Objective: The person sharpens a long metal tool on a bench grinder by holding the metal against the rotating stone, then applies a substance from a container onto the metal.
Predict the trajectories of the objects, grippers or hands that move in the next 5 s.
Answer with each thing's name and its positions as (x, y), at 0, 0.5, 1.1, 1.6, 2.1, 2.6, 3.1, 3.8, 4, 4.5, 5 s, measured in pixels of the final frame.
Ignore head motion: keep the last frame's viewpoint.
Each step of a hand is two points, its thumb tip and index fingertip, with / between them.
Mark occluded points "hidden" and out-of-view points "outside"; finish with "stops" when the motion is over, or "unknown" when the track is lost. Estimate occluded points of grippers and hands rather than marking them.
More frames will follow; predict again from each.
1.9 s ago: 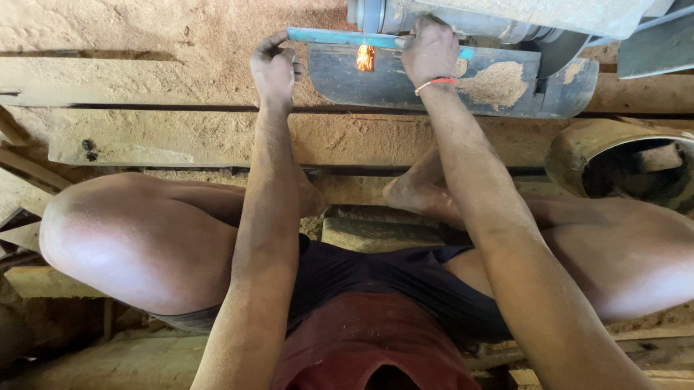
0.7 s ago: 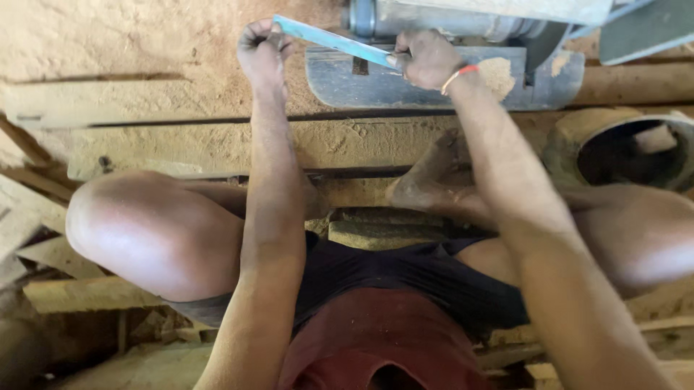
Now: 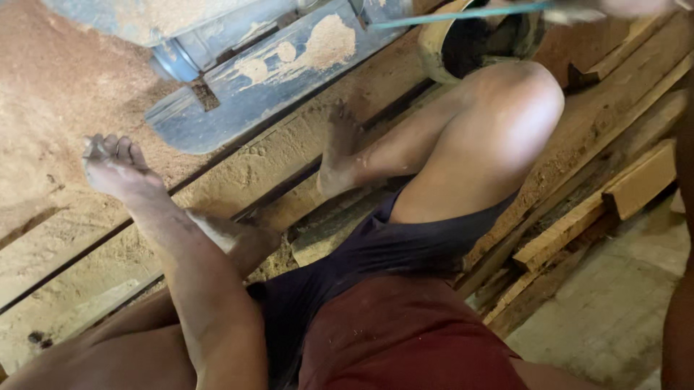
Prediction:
long teal metal blade: (488, 12) (515, 47) (502, 59) (502, 69) (496, 75) (559, 64) outside outside (238, 4) outside (225, 6)
left hand: (89, 143)/(101, 139) (91, 146)/(101, 148) (88, 148)/(100, 150) (88, 143)/(99, 145) (82, 145)/(92, 143) (73, 140)/(82, 135) (44, 141)/(58, 128) (53, 79)/(46, 42) (96, 57)/(59, 27) (149, 41)/(35, 39) (196, 34)/(105, 21)
right hand: (521, 47)/(517, 30) (549, 72)/(542, 51) (518, 62)/(511, 56) (508, 80)/(507, 63) (502, 82)/(505, 78) (587, 94)/(583, 88) (556, 7)/outside outside outside (322, 12)/outside (322, 30)/(295, 0)

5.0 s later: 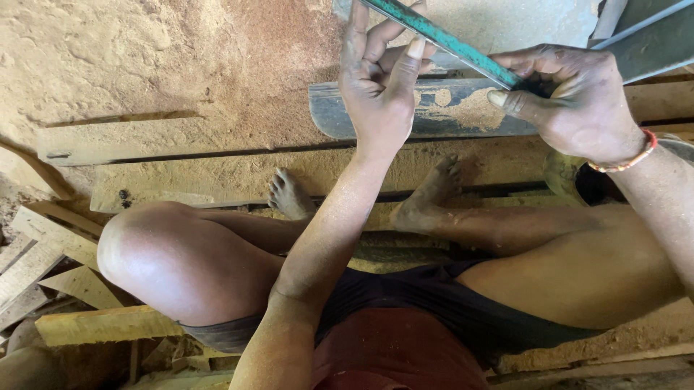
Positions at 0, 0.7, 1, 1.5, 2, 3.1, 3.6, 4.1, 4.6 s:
long teal metal blade: (447, 41) (439, 50) (440, 64) (453, 64) (425, 77) (434, 71) (447, 64) (427, 72) (416, 65)
left hand: (413, 48)/(361, 2) (407, 45)/(360, 2) (390, 36)/(375, 14) (459, 60)/(454, 59) (318, 13)/(319, 15) (342, 21)/(342, 26) (468, 64)/(440, 97) (363, 31)/(354, 26) (314, 34)/(296, 5)
right hand: (501, 100)/(497, 67) (494, 106)/(484, 84) (491, 111)/(476, 104) (491, 109)/(475, 109) (492, 120)/(477, 122) (489, 110)/(480, 115) (494, 106)/(483, 112) (486, 111)/(479, 115) (483, 109)/(476, 94)

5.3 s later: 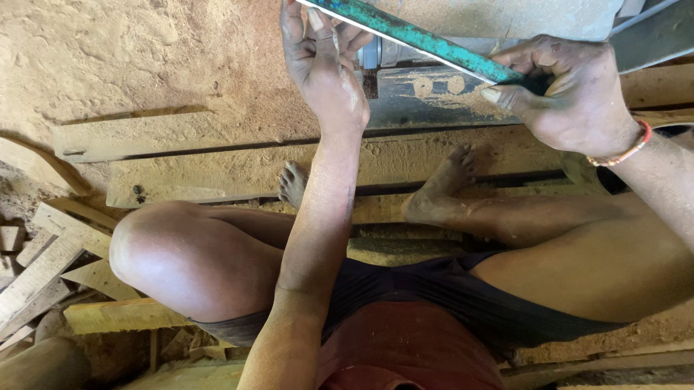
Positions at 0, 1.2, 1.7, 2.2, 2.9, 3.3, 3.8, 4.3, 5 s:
long teal metal blade: (432, 44) (435, 34) (432, 42) (427, 61) (436, 64) (435, 62) (440, 59) (443, 57) (449, 55)
left hand: (317, 23)/outside (319, 16)/outside (316, 13)/outside (320, 25)/(326, 16) (345, 74)/(343, 74) (354, 78)/(348, 66) (355, 78)/(350, 64) (361, 74)/(355, 67) (366, 75)/(357, 62)
right hand: (491, 86)/(498, 64) (508, 70)/(509, 52) (487, 77)/(488, 63) (478, 81)/(472, 88) (469, 58)/(476, 55) (471, 56)/(475, 57) (478, 52)/(479, 50) (480, 51)/(484, 48) (489, 48)/(490, 49)

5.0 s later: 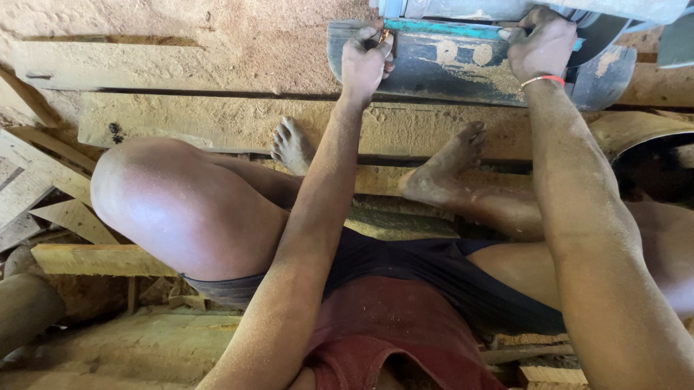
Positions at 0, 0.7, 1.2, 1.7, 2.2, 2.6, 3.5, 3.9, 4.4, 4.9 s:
long teal metal blade: (481, 31) (479, 32) (477, 31) (477, 31) (471, 31) (468, 31) (462, 33) (458, 30) (451, 29) (444, 29)
left hand: (390, 40)/(382, 25) (388, 39)/(380, 27) (385, 38)/(378, 27) (384, 41)/(374, 25) (380, 40)/(371, 23) (377, 39)/(368, 24) (372, 40)/(364, 23) (369, 39)/(361, 21) (362, 38)/(356, 22) (355, 39)/(346, 23)
right hand: (522, 30)/(524, 32) (511, 30)/(521, 29) (508, 31)/(519, 30) (505, 30)/(516, 28) (500, 31)/(512, 28) (497, 30)/(509, 26) (491, 32)/(501, 27) (491, 31)/(496, 27) (482, 28)/(491, 24) (478, 26)/(486, 24)

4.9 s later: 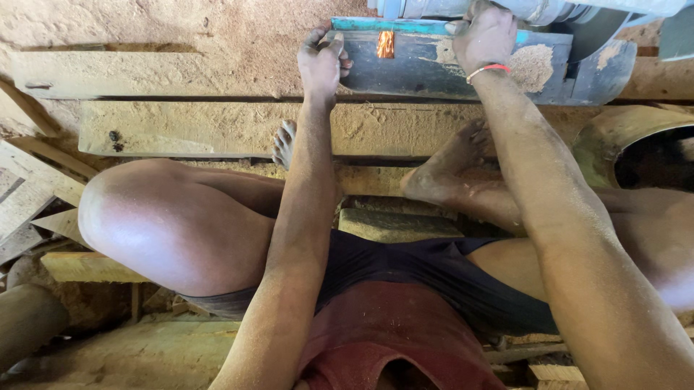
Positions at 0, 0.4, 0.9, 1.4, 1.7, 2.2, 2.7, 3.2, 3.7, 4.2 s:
long teal metal blade: (429, 27) (423, 24) (419, 24) (415, 24) (411, 24) (407, 23) (403, 25) (399, 23) (395, 22) (391, 29)
left hand: (339, 41)/(330, 25) (332, 38)/(325, 22) (326, 36)/(324, 23) (321, 38)/(319, 23) (318, 40)/(314, 23) (314, 37)/(307, 22) (313, 35)/(306, 23) (306, 38)/(300, 23) (302, 35)/(296, 22) (299, 37)/(299, 29)
right hand: (465, 22)/(472, 20) (454, 21)/(463, 23) (449, 20)/(456, 24) (448, 18)/(452, 18) (444, 19)/(449, 18) (438, 20)/(444, 21) (435, 19)/(441, 20) (431, 18)/(436, 16) (428, 20)/(432, 18) (421, 24)/(431, 23)

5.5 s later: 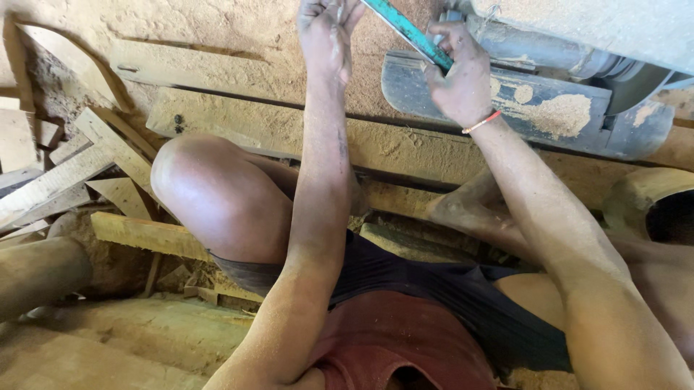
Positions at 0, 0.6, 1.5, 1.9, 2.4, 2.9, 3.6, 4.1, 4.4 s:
long teal metal blade: (399, 24) (392, 20) (400, 47) (417, 44) (396, 45) (388, 50) (423, 35) (424, 37) (433, 36)
left hand: outside outside outside (401, 1)/outside outside outside outside outside (421, 1)/outside
right hand: (435, 66)/(434, 34) (414, 70)/(420, 48) (412, 72)/(405, 67) (420, 58)/(411, 58) (415, 76)/(409, 76) (422, 84)/(416, 82) (435, 60)/(430, 55) (435, 63)/(431, 57) (439, 56)/(434, 52)

